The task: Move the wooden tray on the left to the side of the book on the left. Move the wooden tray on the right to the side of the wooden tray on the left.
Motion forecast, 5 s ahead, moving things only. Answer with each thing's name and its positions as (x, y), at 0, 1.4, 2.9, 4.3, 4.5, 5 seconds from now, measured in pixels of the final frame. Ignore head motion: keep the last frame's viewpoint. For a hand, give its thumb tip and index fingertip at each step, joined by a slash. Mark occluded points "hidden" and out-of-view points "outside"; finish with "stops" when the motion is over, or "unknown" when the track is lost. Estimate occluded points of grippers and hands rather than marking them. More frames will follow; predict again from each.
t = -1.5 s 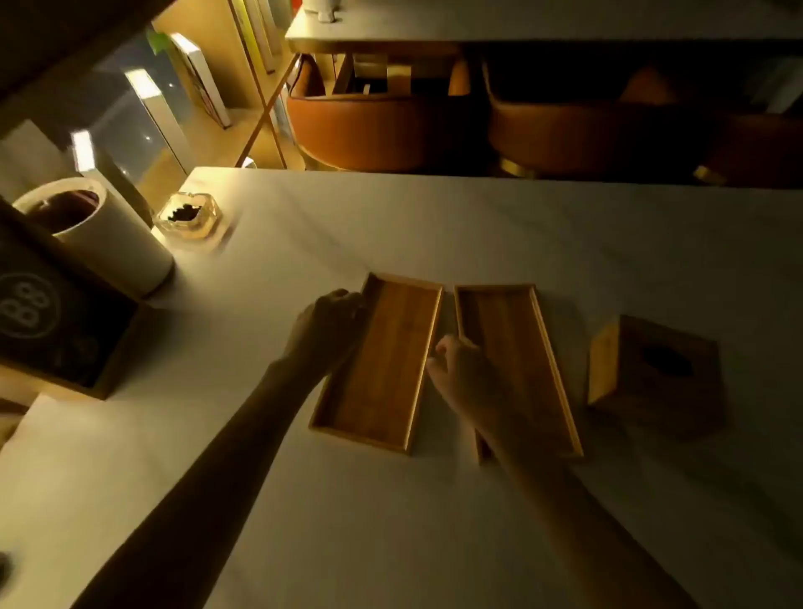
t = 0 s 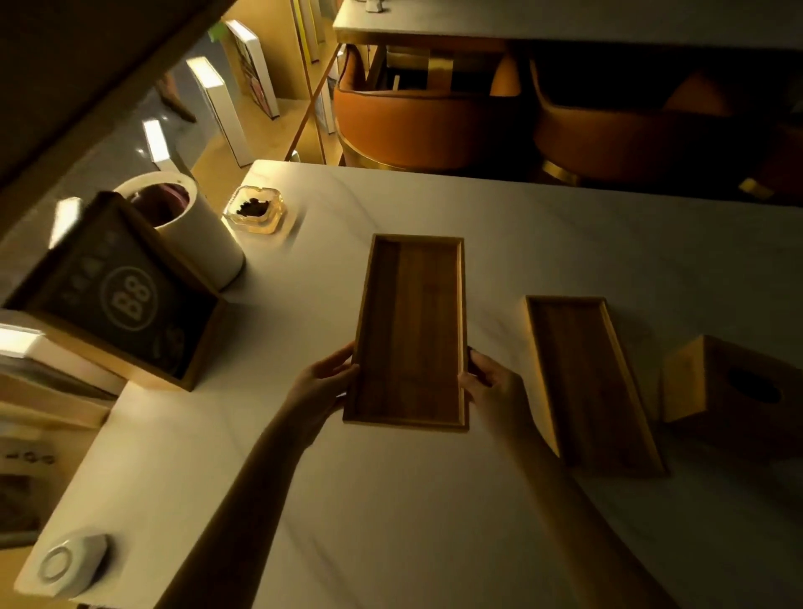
rectangular wooden tray: (412, 329) (267, 325) (262, 323) stops
left hand: (358, 367)/(361, 342) (213, 358)/(209, 349) (239, 409)/(224, 380) (238, 396)/(221, 369) (246, 377)/(254, 366) (420, 349)/(413, 332)
right hand: (460, 371)/(465, 352) (302, 355)/(316, 339) (287, 371)/(303, 346) (281, 360)/(290, 344) (294, 350)/(296, 350) (469, 358)/(468, 352)

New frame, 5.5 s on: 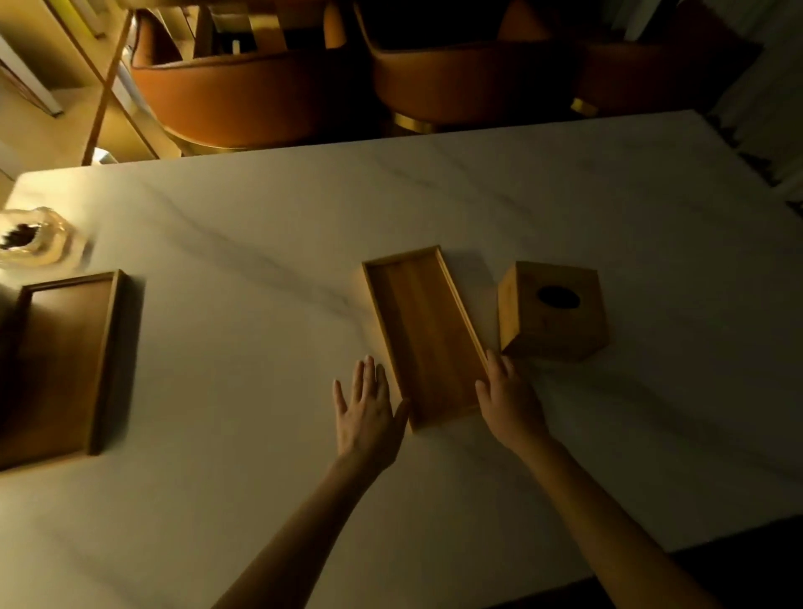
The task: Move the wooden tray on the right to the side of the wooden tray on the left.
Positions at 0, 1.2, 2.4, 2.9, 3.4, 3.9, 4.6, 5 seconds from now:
rectangular wooden tray: (427, 333) (367, 323) (182, 335) (185, 345) (185, 343) (179, 343) (168, 345) (161, 346)
left hand: (410, 395)/(380, 359) (317, 399)/(313, 361) (116, 424)/(117, 391) (119, 424)/(128, 406) (123, 422)/(133, 410) (138, 453)/(124, 413) (118, 450)/(106, 413) (111, 449)/(88, 416)
right hand: (478, 377)/(490, 345) (417, 376)/(413, 355) (219, 382)/(234, 352) (223, 391)/(239, 358) (229, 389)/(241, 358) (225, 390)/(231, 363) (213, 399)/(220, 369) (208, 401)/(216, 371)

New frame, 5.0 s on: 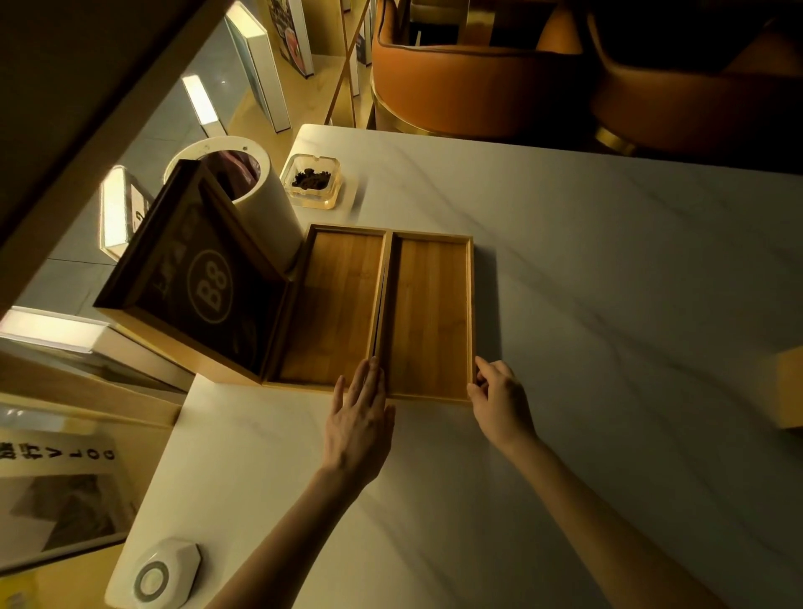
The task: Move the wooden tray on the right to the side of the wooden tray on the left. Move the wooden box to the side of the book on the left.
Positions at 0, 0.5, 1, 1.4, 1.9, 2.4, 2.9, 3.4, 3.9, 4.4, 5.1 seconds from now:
wooden tissue box with oval hole: (792, 388) (792, 388) (792, 388) (792, 388) (792, 388) (792, 388) (792, 388) (780, 396) (758, 366) (630, 318) (348, 376)
left hand: (395, 398)/(382, 361) (393, 401)/(380, 361) (392, 399)/(381, 362) (366, 399)/(361, 364) (369, 390)/(365, 360) (548, 335)/(532, 330) outside/(763, 351) outside outside (688, 345)/(670, 351) (262, 436)/(274, 437)
right hand: (472, 380)/(477, 353) (470, 381)/(475, 356) (470, 381)/(477, 353) (469, 387)/(476, 354) (471, 382)/(474, 353) (637, 354)/(629, 344) outside outside outside (778, 311)/(793, 281) (354, 385)/(399, 346)

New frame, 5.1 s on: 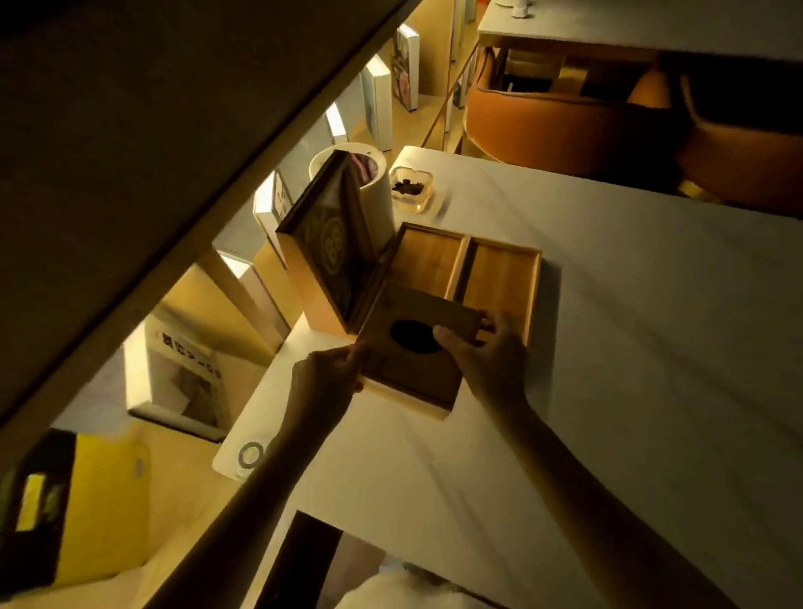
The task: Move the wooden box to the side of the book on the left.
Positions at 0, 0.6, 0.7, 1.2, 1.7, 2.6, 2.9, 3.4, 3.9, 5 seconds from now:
wooden tissue box with oval hole: (417, 344) (342, 389) (345, 389) (344, 389) (334, 387) (313, 367) (302, 358) (292, 348) stops
left hand: (363, 346)/(367, 355) (282, 379)/(294, 385) (285, 379)/(297, 385) (284, 380)/(297, 388) (320, 440)/(280, 399) (300, 412)/(264, 378) (289, 401)/(256, 370) (281, 387)/(246, 358) (283, 384)/(248, 354) (293, 355)/(279, 355)
right hand: (437, 322)/(473, 305) (349, 373)/(388, 356) (351, 374)/(390, 356) (352, 376)/(392, 356) (354, 437)/(364, 384) (336, 416)/(342, 364) (328, 399)/(333, 349) (317, 389)/(321, 340) (316, 389)/(323, 339) (332, 345)/(332, 325)

